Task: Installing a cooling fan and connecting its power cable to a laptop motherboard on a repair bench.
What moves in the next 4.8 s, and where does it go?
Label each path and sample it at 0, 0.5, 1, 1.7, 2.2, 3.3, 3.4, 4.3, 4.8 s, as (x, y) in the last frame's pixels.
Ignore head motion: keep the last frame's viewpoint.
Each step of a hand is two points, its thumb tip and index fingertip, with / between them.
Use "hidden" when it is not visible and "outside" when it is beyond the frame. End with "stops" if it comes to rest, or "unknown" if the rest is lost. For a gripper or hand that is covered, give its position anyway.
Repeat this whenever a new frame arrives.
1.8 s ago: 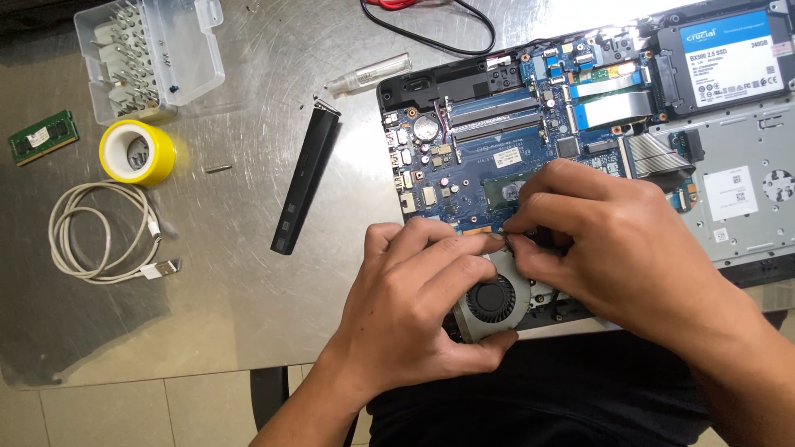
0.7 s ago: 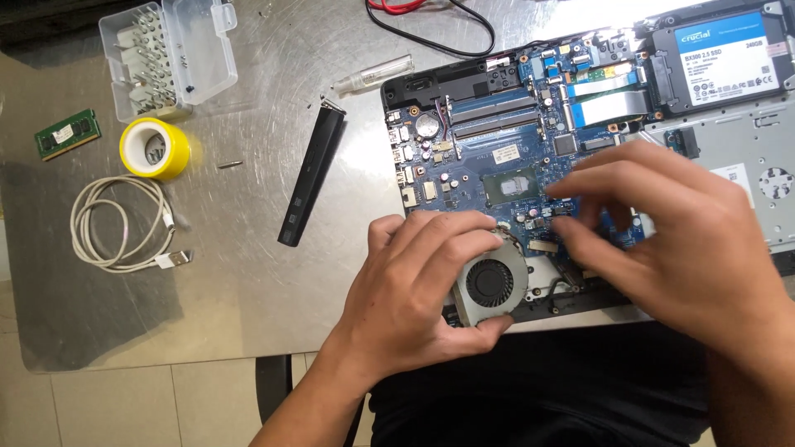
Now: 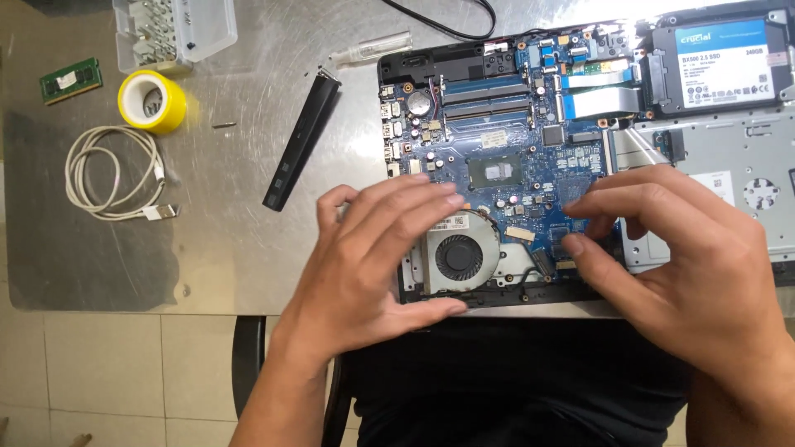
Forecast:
silver laptop cooling fan: (460, 256) (459, 254) (458, 255) (455, 257) (456, 257) (459, 257) (458, 258) (440, 223) (437, 245)
left hand: (467, 308)/(451, 201) (449, 307)/(428, 204) (436, 296)/(421, 213) (428, 294)/(421, 228) (432, 294)/(423, 248) (432, 297)/(420, 249) (432, 301)/(418, 250) (416, 251)/(397, 213) (427, 277)/(396, 235)
right hand: (571, 234)/(574, 212) (503, 271)/(509, 240) (506, 259)/(513, 246) (508, 259)/(511, 246) (498, 276)/(492, 233) (508, 261)/(512, 248) (510, 258)/(514, 247) (502, 194)/(493, 184) (472, 307)/(494, 255)

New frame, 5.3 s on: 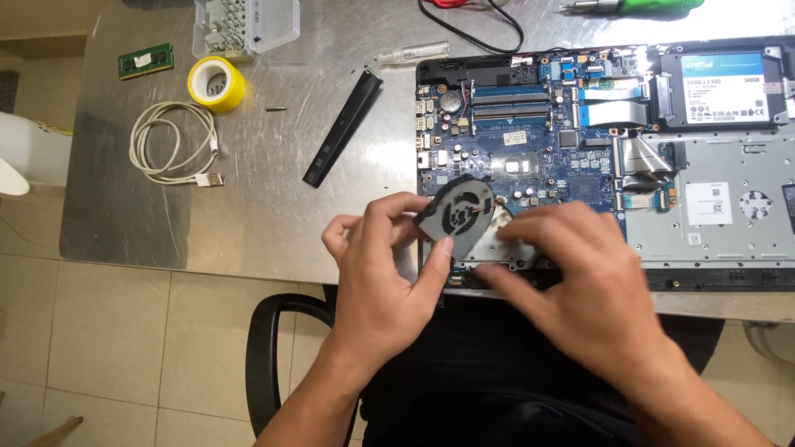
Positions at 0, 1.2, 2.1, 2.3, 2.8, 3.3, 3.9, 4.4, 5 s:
silver laptop cooling fan: (461, 215) (476, 234) stops
left hand: (450, 244)/(428, 207) (436, 252)/(450, 239) (445, 265)/(443, 227) (448, 265)/(449, 225) (452, 263)/(446, 224) (452, 268)/(447, 221) (452, 266)/(441, 218) (444, 257)/(445, 218) (446, 267)/(447, 225)
right hand: (481, 272)/(503, 237) (519, 242)/(523, 233) (522, 241)/(526, 233) (523, 237)/(526, 214) (503, 253)/(501, 219) (505, 257)/(503, 217) (501, 265)/(497, 217) (501, 269)/(501, 220) (519, 259)/(501, 216)

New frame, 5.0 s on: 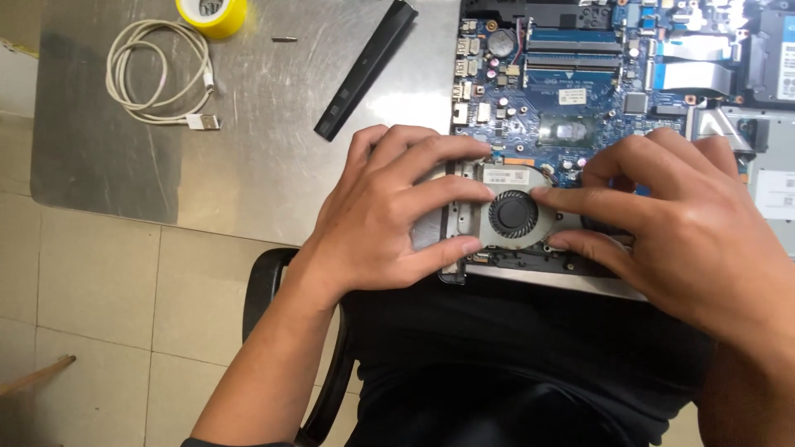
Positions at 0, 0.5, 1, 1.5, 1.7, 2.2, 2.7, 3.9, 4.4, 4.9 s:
left hand: (480, 245)/(487, 197) (476, 277)/(462, 245) (477, 277)/(462, 266) (470, 269)/(463, 267) (469, 271)/(464, 263) (468, 270)/(463, 252) (447, 272)/(441, 258) (444, 270)/(439, 262) (447, 271)/(440, 262) (454, 269)/(448, 258)
right hand: (558, 241)/(544, 190) (535, 245)/(510, 223) (537, 257)/(514, 230) (520, 248)/(507, 222) (511, 257)/(512, 231) (537, 257)/(476, 224) (549, 250)/(479, 219) (489, 245)/(486, 229) (515, 254)/(476, 206) (516, 253)/(483, 177)

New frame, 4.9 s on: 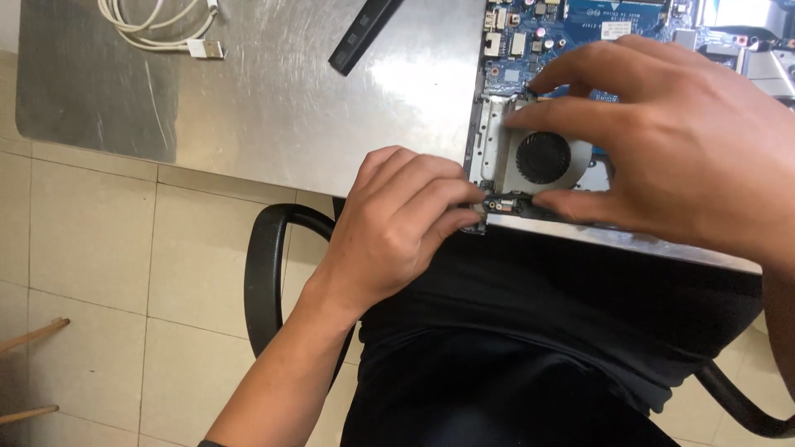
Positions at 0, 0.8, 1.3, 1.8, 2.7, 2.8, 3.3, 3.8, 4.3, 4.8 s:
left hand: (481, 209)/(476, 196) (476, 215)/(474, 203) (475, 213)/(468, 200) (472, 214)/(468, 205) (461, 208)/(474, 211) (471, 209)/(488, 200) (471, 212)/(479, 197) (466, 217)/(470, 204) (469, 211)/(481, 199) (462, 219)/(479, 201)
right hand: (544, 200)/(517, 114) (548, 200)/(534, 118) (516, 196)/(534, 126) (523, 200)/(538, 123) (527, 200)/(534, 128) (527, 200)/(532, 126) (526, 199)/(534, 126) (522, 198)/(537, 126) stops

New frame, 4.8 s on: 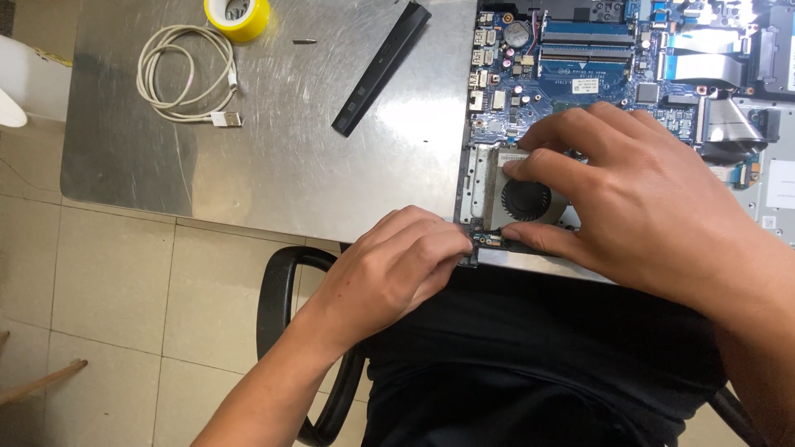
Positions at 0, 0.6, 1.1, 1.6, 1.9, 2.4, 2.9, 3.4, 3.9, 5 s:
left hand: (453, 255)/(465, 241) (450, 251)/(469, 236) (456, 258)/(459, 231) (456, 263)/(468, 252) (449, 255)/(465, 255) (449, 257)/(466, 251) (454, 251)/(455, 222) (453, 255)/(454, 219) (458, 255)/(466, 250) (479, 287)/(475, 234)
right hand: (506, 232)/(519, 167) (506, 233)/(519, 169) (505, 235)/(520, 170) (504, 236)/(520, 171) (505, 236)/(521, 171) (506, 236)/(520, 169) (506, 237)/(523, 170) (504, 237)/(523, 170) (504, 236)/(521, 170) (509, 238)/(533, 178)

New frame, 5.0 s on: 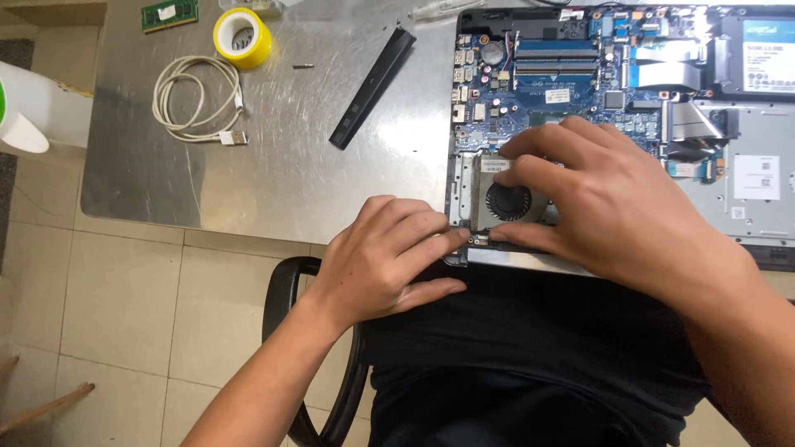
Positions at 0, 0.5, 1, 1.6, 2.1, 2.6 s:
left hand: (466, 284)/(459, 234) (489, 222)/(506, 179) (513, 219)/(529, 171) (516, 215)/(531, 168) stops
right hand: (491, 236)/(509, 180) (517, 222)/(527, 199) (676, 196)/(711, 154) (564, 213)/(566, 180) (563, 182)/(565, 159) (559, 171)/(559, 153)

